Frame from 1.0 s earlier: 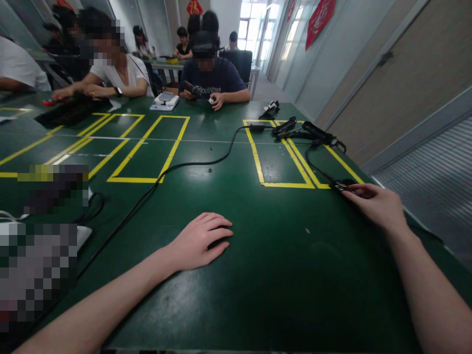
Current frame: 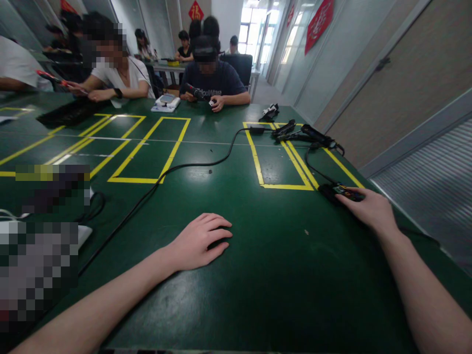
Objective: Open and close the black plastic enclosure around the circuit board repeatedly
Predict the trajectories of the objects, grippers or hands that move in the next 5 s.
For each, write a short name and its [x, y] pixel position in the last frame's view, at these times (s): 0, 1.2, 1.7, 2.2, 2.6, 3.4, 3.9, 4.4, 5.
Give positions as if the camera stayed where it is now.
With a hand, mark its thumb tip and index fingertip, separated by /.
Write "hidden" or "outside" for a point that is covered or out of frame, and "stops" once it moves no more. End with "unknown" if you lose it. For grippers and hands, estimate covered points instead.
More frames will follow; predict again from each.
green circuit board with black power cord: [344, 192] [239, 246] [239, 247] [239, 247] [239, 245] [237, 238] [237, 236] [236, 235] [235, 229]
black plastic enclosure lid: [327, 189] [236, 224] [234, 223] [234, 223] [234, 223] [236, 221] [236, 219] [235, 219] [235, 214]
black plastic enclosure base: [332, 198] [246, 272] [246, 270] [246, 270] [245, 269] [241, 258] [239, 256] [236, 255] [235, 250]
left hand: [227, 243]/[233, 240] [235, 264]/[237, 231] [229, 242]/[226, 242] [229, 243]/[224, 245] [229, 242]/[224, 244] [226, 236]/[223, 238] [224, 233]/[225, 227] [228, 242]/[226, 227] [220, 227]/[222, 220]
right hand: [335, 194]/[341, 193] [242, 253]/[235, 239] [252, 243]/[243, 239] [249, 259]/[244, 246] [246, 265]/[240, 236] [241, 245]/[245, 235] [241, 247]/[242, 232] [239, 243]/[241, 230] [254, 229]/[253, 231]

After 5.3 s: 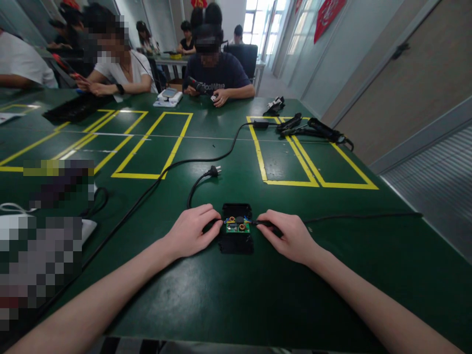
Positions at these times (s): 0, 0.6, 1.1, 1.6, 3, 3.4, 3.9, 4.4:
green circuit board with black power cord: [237, 225] [237, 244] [236, 243] [236, 239] [238, 235] stops
left hand: [220, 220]/[219, 225] [214, 238]/[216, 243] [214, 238]/[216, 242] [215, 237]/[217, 240] [221, 233]/[224, 239] [222, 233]/[221, 242] [225, 239]/[223, 240] [231, 251]/[232, 213]
right hand: [258, 226]/[255, 226] [259, 241]/[256, 242] [257, 240]/[255, 241] [257, 238]/[254, 238] [255, 231]/[257, 240] [254, 231]/[259, 240] [255, 229]/[257, 233] [255, 228]/[240, 224]

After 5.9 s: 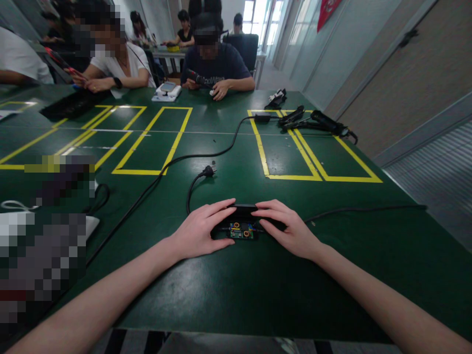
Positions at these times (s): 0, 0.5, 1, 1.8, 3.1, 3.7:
black plastic enclosure lid: [244, 211] [245, 212] [244, 212] [245, 222] hidden hidden
left hand: [230, 240]/[239, 209] [230, 239]/[239, 210] [230, 239]/[240, 210] [233, 239]/[243, 220] unknown
right hand: [261, 220]/[249, 217] [262, 220]/[250, 218] [262, 220]/[250, 218] [256, 229]/[260, 227] [130, 231]/[123, 227] [74, 272]/[37, 258]

